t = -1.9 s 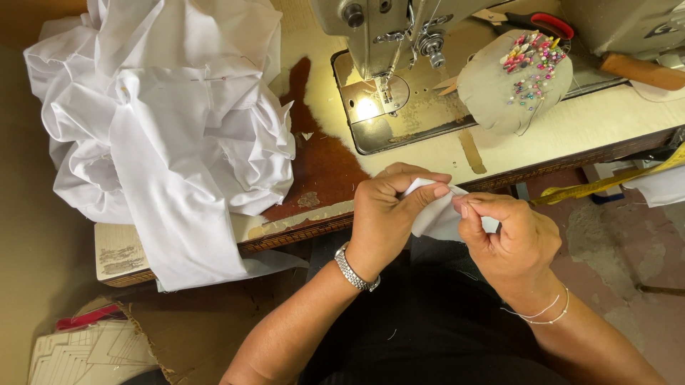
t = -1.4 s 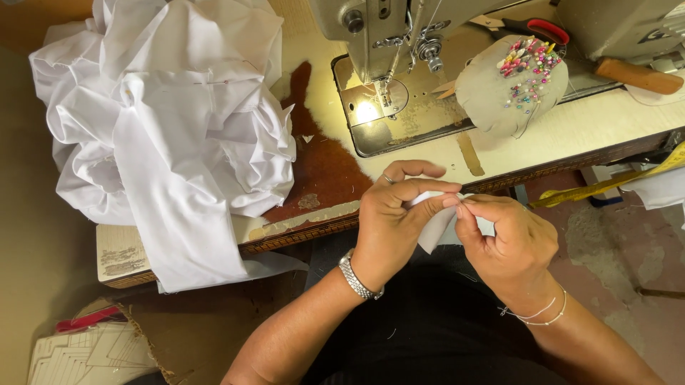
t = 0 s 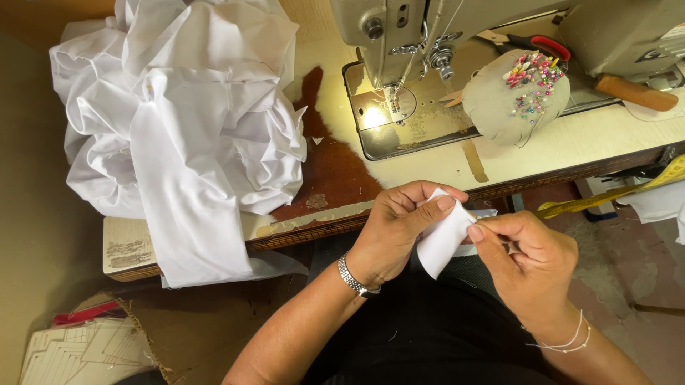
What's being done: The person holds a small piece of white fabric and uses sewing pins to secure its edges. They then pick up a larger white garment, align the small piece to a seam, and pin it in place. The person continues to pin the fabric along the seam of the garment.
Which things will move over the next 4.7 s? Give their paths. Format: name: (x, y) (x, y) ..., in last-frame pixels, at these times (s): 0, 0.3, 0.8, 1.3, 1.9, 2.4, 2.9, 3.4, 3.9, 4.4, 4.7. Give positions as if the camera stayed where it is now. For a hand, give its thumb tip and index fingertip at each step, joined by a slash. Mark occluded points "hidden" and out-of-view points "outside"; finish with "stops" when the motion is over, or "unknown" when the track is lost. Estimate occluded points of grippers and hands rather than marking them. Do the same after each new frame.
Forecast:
small white fabric strip: (444, 235) (444, 243) (458, 235) (473, 235) (476, 238) (515, 252) (426, 243) (341, 220) (310, 208) (290, 223) (293, 228)
green-headed sewing pin: (472, 218) (474, 227) hidden hidden hidden hidden hidden (346, 166) (324, 153) (308, 171) (312, 177)
left hand: (451, 203)/(463, 200) (454, 212)/(462, 207) (472, 224)/(471, 215) (471, 229)/(431, 203) (483, 246)/(467, 234) (462, 271)/(463, 264) (359, 281)/(360, 270) (289, 191)/(282, 182) (201, 222)/(200, 220) (183, 260)/(182, 254) (186, 258)/(188, 254)
right hand: (475, 229)/(480, 230) (473, 237)/(479, 239) (471, 228)/(482, 225) (495, 215)/(492, 212) (503, 222)/(502, 221) (529, 234)/(520, 214) unknown

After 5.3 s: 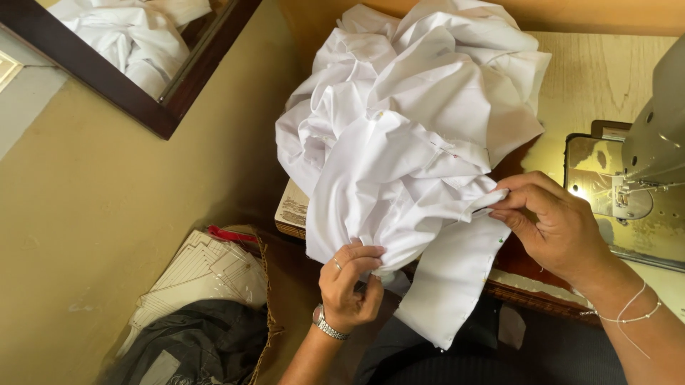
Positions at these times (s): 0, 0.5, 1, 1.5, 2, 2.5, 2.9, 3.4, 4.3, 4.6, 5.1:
small white fabric strip: (454, 280) (450, 282) (451, 282) (453, 277) (450, 281) (454, 282) (452, 280) (456, 270) (484, 260) (465, 279) (454, 280)
large white garment: (401, 139) (399, 137) (401, 140) (405, 143) (403, 144) (411, 127) (417, 133) (402, 143) (411, 145) (411, 137) (413, 132)
green-headed sewing pin: (501, 240) (499, 244) (499, 243) (498, 241) (496, 244) (500, 246) (500, 245) (507, 239) (511, 250) (507, 250) (518, 243)
left hand: (369, 272)/(377, 267) (371, 274)/(379, 272) (340, 266)/(304, 246) (320, 247)/(317, 247) (277, 203)/(268, 212) (445, 88)/(415, 31) (427, 190)/(411, 186) (379, 196)/(383, 210) (463, 230)/(447, 224) (442, 200)/(434, 199) (415, 194)/(419, 201)
right hand: (496, 213)/(502, 210) (498, 215)/(504, 211) (495, 211)/(503, 209) (497, 208)/(505, 210) (491, 214)/(500, 215) (494, 218)/(503, 217) (495, 212)/(503, 213) (502, 201)/(507, 198) (503, 212)/(510, 214) (501, 216)/(504, 215) (488, 230)/(490, 226)

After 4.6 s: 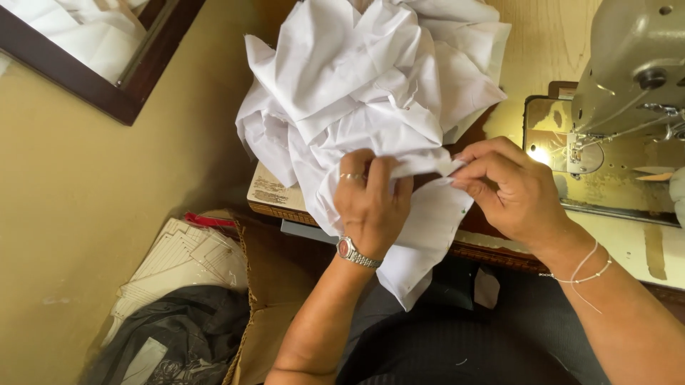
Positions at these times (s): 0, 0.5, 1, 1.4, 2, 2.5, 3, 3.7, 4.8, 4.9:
small white fabric strip: (426, 241) (415, 242) (425, 230) (434, 232) (450, 248) (441, 254) (444, 219) (451, 209) (448, 225) (450, 225)
large white garment: (364, 105) (362, 98) (358, 101) (361, 104) (360, 119) (360, 119) (356, 122) (359, 122) (365, 118) (365, 117)
green-headed sewing pin: (463, 211) (471, 202) (479, 193) (483, 191) (479, 221) (474, 247) hidden hidden hidden hidden
left hand: (401, 166)/(392, 166) (372, 161)/(373, 167) (374, 159)/(388, 165) (380, 206)/(399, 185) (454, 253)/(449, 218) (426, 260)/(416, 250) (414, 243)/(411, 244) (454, 217)/(424, 222) (446, 199)/(436, 206) (444, 197)/(435, 205)
right hand: (456, 179)/(460, 178) (444, 192)/(446, 188) (478, 156)/(483, 156) (468, 160)/(475, 157) (503, 221)/(500, 218) (473, 204)/(473, 196) (456, 191)/(462, 188) (456, 196)/(467, 188) (466, 183)/(470, 170) (468, 180)/(471, 157)

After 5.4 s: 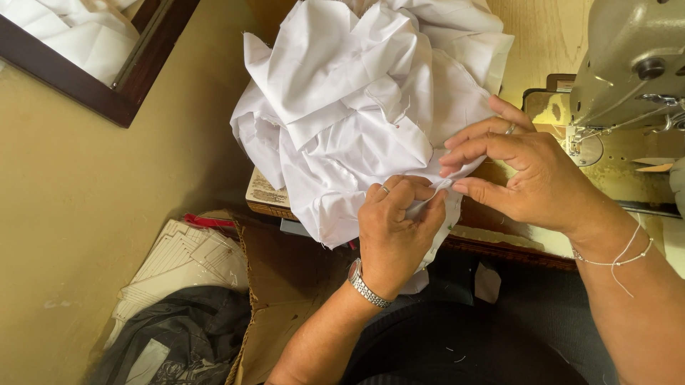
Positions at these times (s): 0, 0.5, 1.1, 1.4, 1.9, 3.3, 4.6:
small white fabric strip: (447, 219) (445, 218) (436, 227) (444, 219) (444, 220) (433, 237) (438, 227)
left hand: (440, 194)/(431, 203) (439, 193)/(422, 193) (445, 193)/(441, 181) (436, 197)/(420, 193) (434, 193)/(423, 195) (433, 180)/(430, 175) (439, 175)/(438, 172)
right hand: (449, 189)/(447, 165) (449, 183)/(451, 164) (452, 173)/(458, 158) (455, 168)/(461, 153) (453, 166)/(461, 152) (452, 173)/(458, 140) (589, 270)/(583, 263)

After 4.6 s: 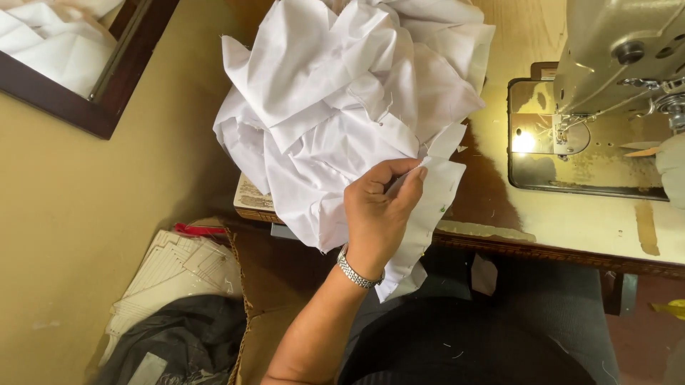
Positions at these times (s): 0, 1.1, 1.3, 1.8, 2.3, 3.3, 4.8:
small white fabric strip: (423, 225) (414, 227) (413, 226) (407, 229) (398, 233) (415, 213) (423, 280)
large white garment: (345, 118) (340, 117) (339, 116) (338, 116) (338, 115) (326, 131) (337, 116)
left hand: (420, 173)/(419, 169) (411, 177)/(414, 174) (412, 177)/(413, 173) (409, 176)/(409, 172) (413, 169)/(410, 158) (421, 217)/(396, 207) (318, 161)/(302, 157)
right hand: (569, 259)/(563, 253) (435, 183)/(448, 193) (433, 183)/(444, 197) (435, 185)/(445, 190) (443, 178)/(447, 181) (444, 196)/(429, 190) (456, 241)/(447, 238)

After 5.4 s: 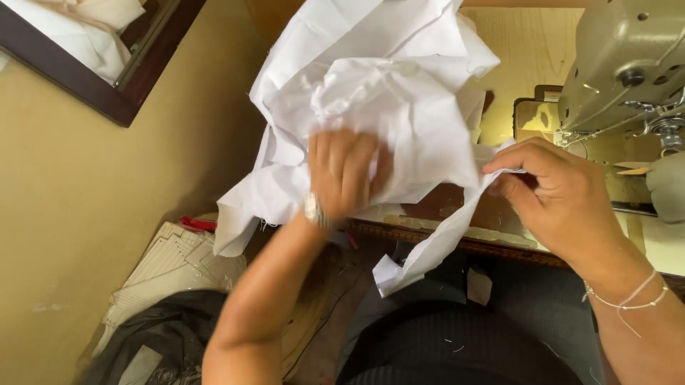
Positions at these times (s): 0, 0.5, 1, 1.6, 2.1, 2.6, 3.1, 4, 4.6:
small white fabric strip: (437, 244) (492, 211) (477, 223) (462, 256) (468, 255) (469, 236) (458, 251) (492, 186) (474, 197)
large white garment: (369, 118) (359, 106) (337, 124) (368, 144) (363, 133) (369, 129) (366, 136) (369, 121) (369, 120)
green-headed sewing pin: hidden hidden hidden hidden hidden hidden (535, 207) (506, 198) (495, 202)
left hand: (378, 144)/(372, 144) (374, 156)/(368, 143) (370, 166)/(345, 150) (390, 108)/(411, 112) (429, 191)/(453, 154) (413, 164)/(400, 156) (413, 262)/(423, 262) (491, 167)/(470, 166) (483, 183)/(464, 172)
right hand: (502, 178)/(489, 169) (555, 127)/(562, 115) (542, 163)/(537, 161) (514, 216)/(503, 209) (532, 212)/(524, 203) (529, 191)/(517, 185) (536, 179)/(540, 166) (525, 184)/(534, 174) (518, 185)/(533, 170)

